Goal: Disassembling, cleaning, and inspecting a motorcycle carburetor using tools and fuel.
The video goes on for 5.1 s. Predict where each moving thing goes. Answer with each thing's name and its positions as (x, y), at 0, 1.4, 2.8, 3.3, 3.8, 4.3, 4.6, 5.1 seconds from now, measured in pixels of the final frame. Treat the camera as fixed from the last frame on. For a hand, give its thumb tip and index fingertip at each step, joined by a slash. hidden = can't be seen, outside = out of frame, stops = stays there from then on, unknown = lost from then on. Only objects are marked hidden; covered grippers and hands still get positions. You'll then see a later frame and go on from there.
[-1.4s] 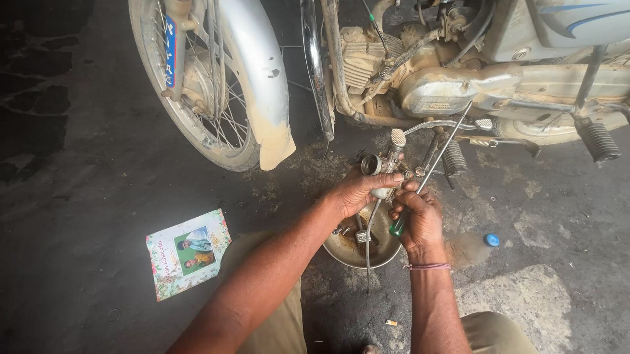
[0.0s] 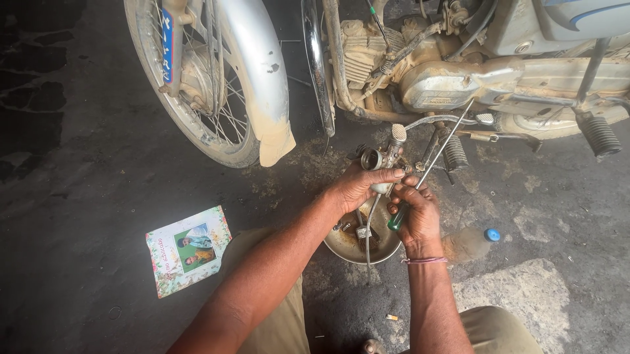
metal carburetor body: (383, 162) (376, 143) (369, 141) (373, 142) (364, 142) (369, 140) stops
long green-handled screwdriver: (430, 166) (405, 229) (399, 234) (392, 241) (397, 241) (399, 245) (400, 247) (397, 253)
metal float bowl with drain hose: (381, 188) (375, 162) (373, 163) (378, 168) (369, 165) stops
left hand: (397, 172)/(400, 154) (383, 133)/(385, 134) (377, 136)/(378, 136) (388, 143)/(383, 140) (385, 148)/(376, 142) (383, 147)/(381, 142) (384, 153)/(378, 144) (387, 156)/(383, 148)
right hand: (404, 188)/(407, 181) (429, 304)/(430, 290) (412, 298)/(420, 281) (408, 289)/(381, 287) (423, 291)/(409, 285) (424, 286)/(402, 283) (422, 291)/(406, 285) (423, 290)/(398, 290)

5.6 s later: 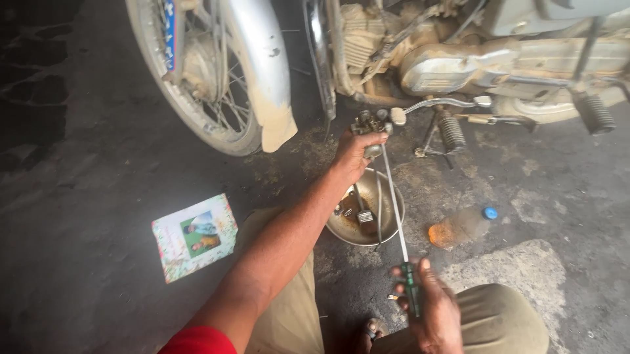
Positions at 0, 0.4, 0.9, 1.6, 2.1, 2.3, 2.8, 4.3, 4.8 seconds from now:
metal carburetor body: (371, 126) (351, 124) (347, 115) (377, 141) (370, 143) (370, 150) (383, 152) (368, 133) (362, 134)
long green-handled screwdriver: (400, 230) (372, 215) (355, 207) (444, 123) (420, 136) (420, 145) (429, 139) (576, 125) (516, 176)
metal float bowl with drain hose: (372, 151) (349, 148) (348, 139) (373, 165) (366, 172) (364, 175) (378, 174) (371, 156) (369, 158)
left hand: (386, 139)/(381, 129) (354, 133)/(356, 129) (356, 123)/(356, 114) (376, 151)/(372, 130) (372, 153)/(371, 133) (369, 161)/(368, 141) (383, 160)/(377, 142) (375, 138)/(362, 130) (372, 135)/(357, 122)
right hand: (424, 268)/(417, 262) (386, 255)/(390, 255) (380, 254)/(387, 250) (389, 164)/(399, 160) (383, 171)/(389, 164) (379, 172)/(390, 171) (388, 177)/(395, 171) (571, 148)/(537, 143) (435, 173)/(434, 171)

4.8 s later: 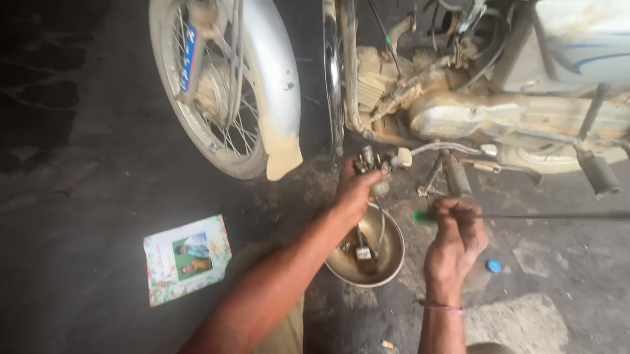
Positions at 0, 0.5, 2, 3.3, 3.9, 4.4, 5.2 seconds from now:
metal carburetor body: (374, 164) (403, 165) (390, 181) (380, 158) (376, 163) (397, 160) (354, 153)
long green-handled screwdriver: (522, 216) (446, 216) (426, 166) (405, 174) (446, 178) (463, 172) (380, 204)
metal float bowl with drain hose: (380, 188) (394, 208) (356, 249) stops
yellow ring-shaped carburetor float: hidden (398, 191) (390, 186) (371, 167) (379, 173) (398, 179) (368, 217)
left hand: (384, 166)/(370, 152) (405, 187)/(400, 163) (390, 162)/(397, 178) (364, 149)/(380, 156) (370, 154)/(377, 160) (389, 170)/(389, 152) (367, 154)/(356, 141)
right hand: (445, 207)/(444, 205) (378, 222)/(397, 201) (411, 190)/(404, 177) (396, 200)/(397, 203) (401, 195)/(400, 194) (392, 190)/(406, 177) (367, 227)/(378, 208)

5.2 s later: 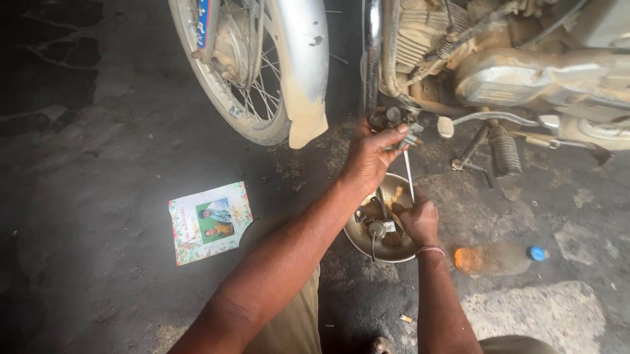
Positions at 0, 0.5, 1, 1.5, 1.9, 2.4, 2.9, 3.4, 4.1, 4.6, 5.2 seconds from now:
metal carburetor body: (395, 127) (401, 113) (388, 197) (388, 223) (388, 223) (388, 223) (379, 229) (518, 259) (472, 272) hidden hidden
long green-handled screwdriver: (409, 182) (427, 189) (491, 180) (467, 164) (452, 153) (427, 189) (434, 197) outside (587, 210) (615, 208) (622, 179)
yellow ring-shaped carburetor float: (396, 196) (396, 196) (425, 180) (419, 166) (420, 167) (386, 196) hidden hidden hidden hidden hidden
left hand: (403, 127)/(391, 110) (405, 127)/(401, 116) (412, 164)/(406, 186) (414, 172)/(413, 174) (417, 175)/(412, 174) (385, 196)/(379, 196) (370, 207)/(361, 204) (439, 160)/(441, 176) (399, 151)/(427, 156) (441, 196)/(466, 237) (418, 166)/(449, 181)
right hand: (393, 206)/(407, 186) (388, 201)/(395, 190) (421, 193)/(430, 171) (425, 172)/(430, 169) (422, 177)/(426, 177) (406, 207)/(402, 201) (430, 199)/(417, 208) (628, 170)/(607, 161) (584, 209)/(556, 199) (613, 209)/(578, 203) outside

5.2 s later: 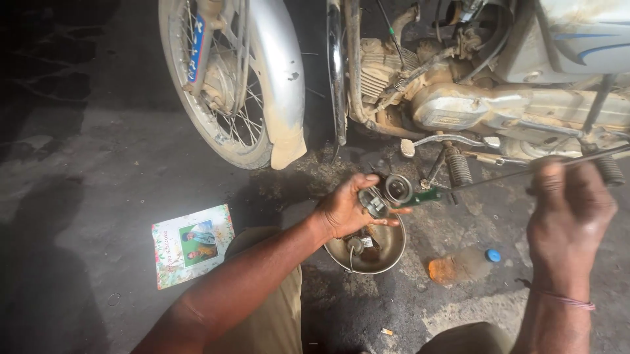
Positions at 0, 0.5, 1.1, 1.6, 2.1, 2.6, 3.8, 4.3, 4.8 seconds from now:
metal carburetor body: (382, 197) (324, 186) (273, 137) (386, 103) (367, 38) (350, 131) (374, 124) (371, 135) (390, 140)
long green-handled screwdriver: (517, 173) (439, 196) (347, 173) (414, 197) (537, 218) (487, 212) (499, 205) (498, 214) (504, 219)
left hand: (373, 176)/(401, 188) (349, 166)/(372, 171) (289, 140)/(319, 138) (382, 80)/(405, 93) (342, 19)/(373, 32) (343, 123)/(367, 128) (347, 126)/(371, 129) (351, 133)/(375, 138) (371, 132)/(394, 143)
right hand: (566, 170)/(538, 185) (419, 190)/(411, 170) (336, 183)/(338, 197) (411, 205)/(405, 205) (522, 233)/(495, 230) (495, 214)/(511, 224) (483, 189)/(496, 198) (459, 189)/(471, 199) (455, 197)/(471, 202)

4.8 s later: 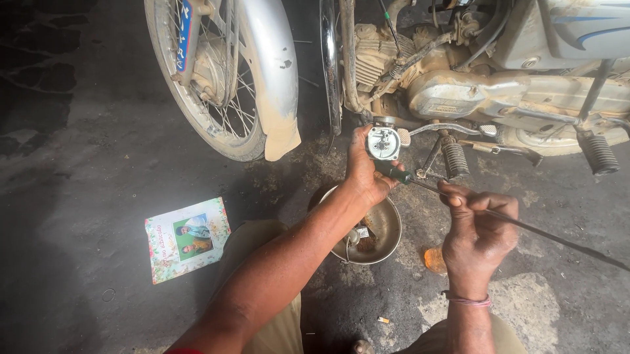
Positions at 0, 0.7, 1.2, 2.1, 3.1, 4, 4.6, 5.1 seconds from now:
metal carburetor body: (383, 141) (371, 139) (365, 134) (365, 136) (373, 136) (379, 135) (379, 141) (371, 142)
long green-handled screwdriver: (502, 216) (447, 220) (397, 245) (395, 245) (387, 245) (391, 238) (385, 246) (384, 253)
left hand: (367, 128)/(390, 139) (366, 110)/(373, 121) (347, 117)/(364, 122) (350, 119)/(361, 121) (358, 121)/(368, 119) (365, 118)/(379, 125) (367, 122)/(380, 129) (357, 124)/(369, 128)
right hand: (452, 194)/(469, 200) (463, 284)/(463, 266) (424, 299)/(428, 288) (422, 300)/(416, 290) (407, 297)/(390, 292) (399, 294)/(410, 287) (406, 286)/(386, 290) (395, 307)/(392, 295)

